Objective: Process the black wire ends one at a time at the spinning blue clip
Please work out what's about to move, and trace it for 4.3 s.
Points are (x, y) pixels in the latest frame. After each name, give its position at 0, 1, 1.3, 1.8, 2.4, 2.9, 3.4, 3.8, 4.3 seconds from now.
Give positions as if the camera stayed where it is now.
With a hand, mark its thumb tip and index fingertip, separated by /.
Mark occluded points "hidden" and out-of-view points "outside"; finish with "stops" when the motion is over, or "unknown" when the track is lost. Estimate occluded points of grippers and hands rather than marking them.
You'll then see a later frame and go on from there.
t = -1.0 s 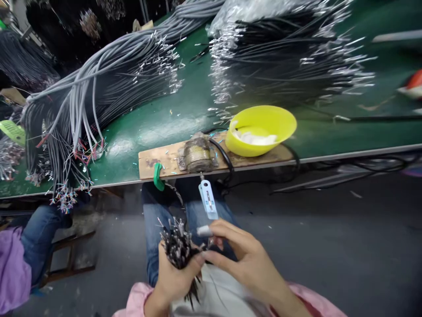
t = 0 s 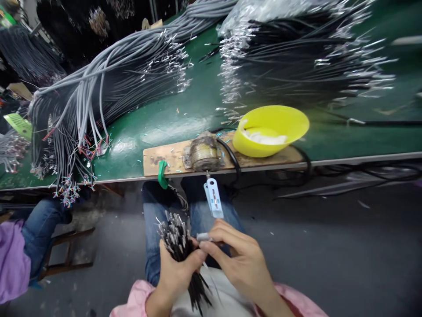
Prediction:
bundle of short black wires: (183, 254) (184, 248) (181, 243) (184, 248) (179, 236) (177, 228) (177, 234) (182, 245) (187, 248)
left hand: (202, 249)/(195, 244) (202, 245)/(195, 245) (200, 239)/(190, 234) (198, 238)/(199, 246) (208, 242)/(202, 241) (208, 227)/(203, 228) (210, 237)/(204, 237) (209, 244)/(199, 242) (210, 254)/(191, 244)
right hand: (199, 234)/(207, 253) (203, 231)/(195, 231) (204, 223)/(207, 241) (213, 229)/(202, 228) (213, 204)/(214, 217) (213, 177)/(201, 193) (225, 185)/(221, 208) (200, 239)/(198, 233) (199, 236)/(203, 247)

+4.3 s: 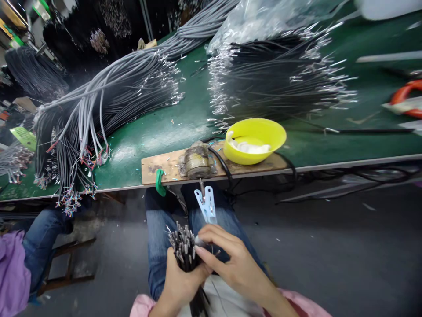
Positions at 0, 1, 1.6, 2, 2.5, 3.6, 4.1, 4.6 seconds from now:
bundle of short black wires: (187, 256) (184, 256) (184, 254) (187, 251) (183, 260) (196, 256) (184, 245) (180, 238)
left hand: (210, 262)/(191, 252) (205, 255)/(193, 250) (200, 244)/(193, 249) (199, 241)/(196, 248) (212, 262)/(201, 248) (226, 258)/(209, 251) (210, 242)/(200, 252) (209, 240)/(206, 243)
right hand: (197, 243)/(201, 254) (196, 227)/(205, 246) (202, 235)/(207, 247) (210, 235)/(206, 234) (213, 241)/(210, 241) (216, 240)/(216, 250) (204, 228)/(209, 243) (214, 236)/(202, 237)

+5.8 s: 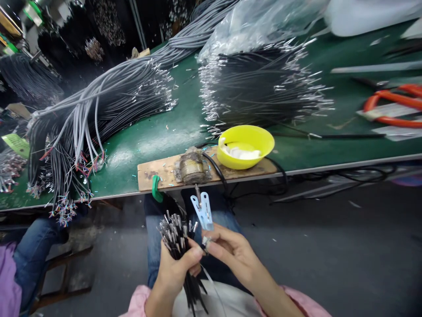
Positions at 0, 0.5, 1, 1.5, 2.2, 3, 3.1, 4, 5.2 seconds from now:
bundle of short black wires: (181, 248) (180, 249) (180, 248) (176, 250) (175, 245) (167, 248) (168, 253) (179, 257) (173, 251)
left hand: (198, 248)/(196, 251) (198, 249)/(196, 256) (201, 245)/(195, 259) (192, 243)/(189, 251) (194, 242)/(192, 249) (198, 245)/(196, 243) (196, 247)/(194, 245) (200, 266)/(194, 274) (190, 249)/(186, 254)
right hand: (205, 241)/(206, 253) (203, 240)/(200, 247) (202, 239)/(199, 240) (205, 230)/(203, 233) (202, 238)/(200, 241) (205, 194)/(203, 217) (214, 212)/(212, 235) (201, 236)/(209, 252) (207, 230)/(204, 236)

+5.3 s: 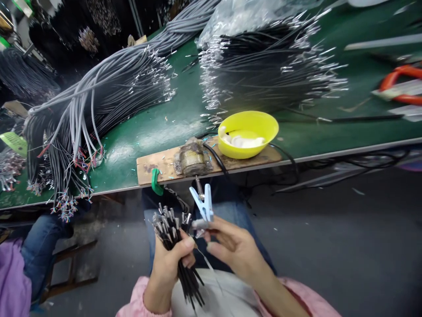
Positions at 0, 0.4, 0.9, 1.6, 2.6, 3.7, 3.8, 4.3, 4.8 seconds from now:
bundle of short black wires: (174, 243) (175, 246) (179, 246) (183, 247) (182, 246) (172, 235) (172, 235) (170, 243) (176, 267)
left hand: (192, 240)/(187, 244) (204, 253)/(197, 259) (203, 244)/(190, 254) (215, 249)/(204, 258) (201, 241)/(191, 246) (204, 234)/(201, 231) (206, 238)/(204, 236) (193, 233)/(188, 234) (194, 263)/(195, 263)
right hand: (201, 236)/(197, 234) (211, 244)/(208, 255) (204, 236)/(212, 252) (219, 240)/(213, 250) (206, 238)/(203, 238) (207, 182)/(196, 199) (214, 182)/(197, 199) (207, 227)/(213, 239) (191, 246)/(192, 242)

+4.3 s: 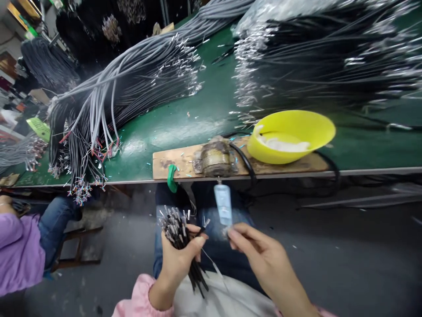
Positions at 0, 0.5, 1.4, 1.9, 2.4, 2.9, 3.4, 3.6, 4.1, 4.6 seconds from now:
bundle of short black wires: (180, 238) (182, 262) (191, 245) (195, 240) (193, 233) (195, 238) (189, 238) (193, 240) (186, 236) (177, 237)
left hand: (207, 232)/(200, 232) (203, 261)/(203, 261) (212, 246)/(210, 249) (220, 249)/(216, 256) (217, 237)/(214, 243) (216, 245)/(208, 252) (216, 246)/(207, 262) (214, 241)/(209, 254) (224, 261)/(211, 256) (214, 242)/(213, 238)
right hand: (222, 229)/(228, 241) (201, 244)/(202, 241) (214, 233)/(210, 242) (223, 232)/(214, 235) (225, 230)/(218, 236) (219, 228)/(225, 240) (235, 242)/(213, 229) (213, 242)/(206, 241) (235, 245)/(234, 263) (222, 180)/(227, 206)

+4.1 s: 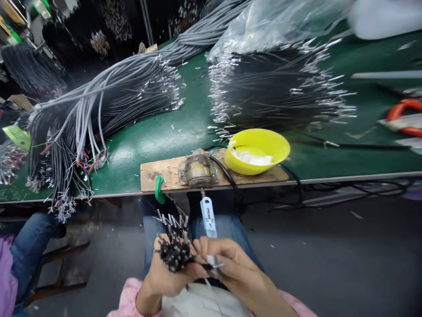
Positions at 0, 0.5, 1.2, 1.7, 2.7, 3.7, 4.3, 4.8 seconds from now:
bundle of short black wires: (175, 251) (166, 253) (172, 249) (175, 256) (184, 255) (176, 247) (174, 242) (175, 250)
left hand: (213, 275)/(200, 271) (202, 256)/(201, 252) (205, 251)/(203, 248) (202, 259)/(197, 252) (199, 253)/(201, 264) (207, 255)/(199, 253) (207, 246)/(200, 248) (210, 261)/(204, 258)
right hand: (221, 259)/(221, 277) (205, 194)/(212, 217) (221, 187)/(215, 214) (208, 248)/(210, 248) (206, 239)/(197, 245) (207, 220)/(208, 229) (200, 194)/(209, 214) (220, 201)/(218, 223)

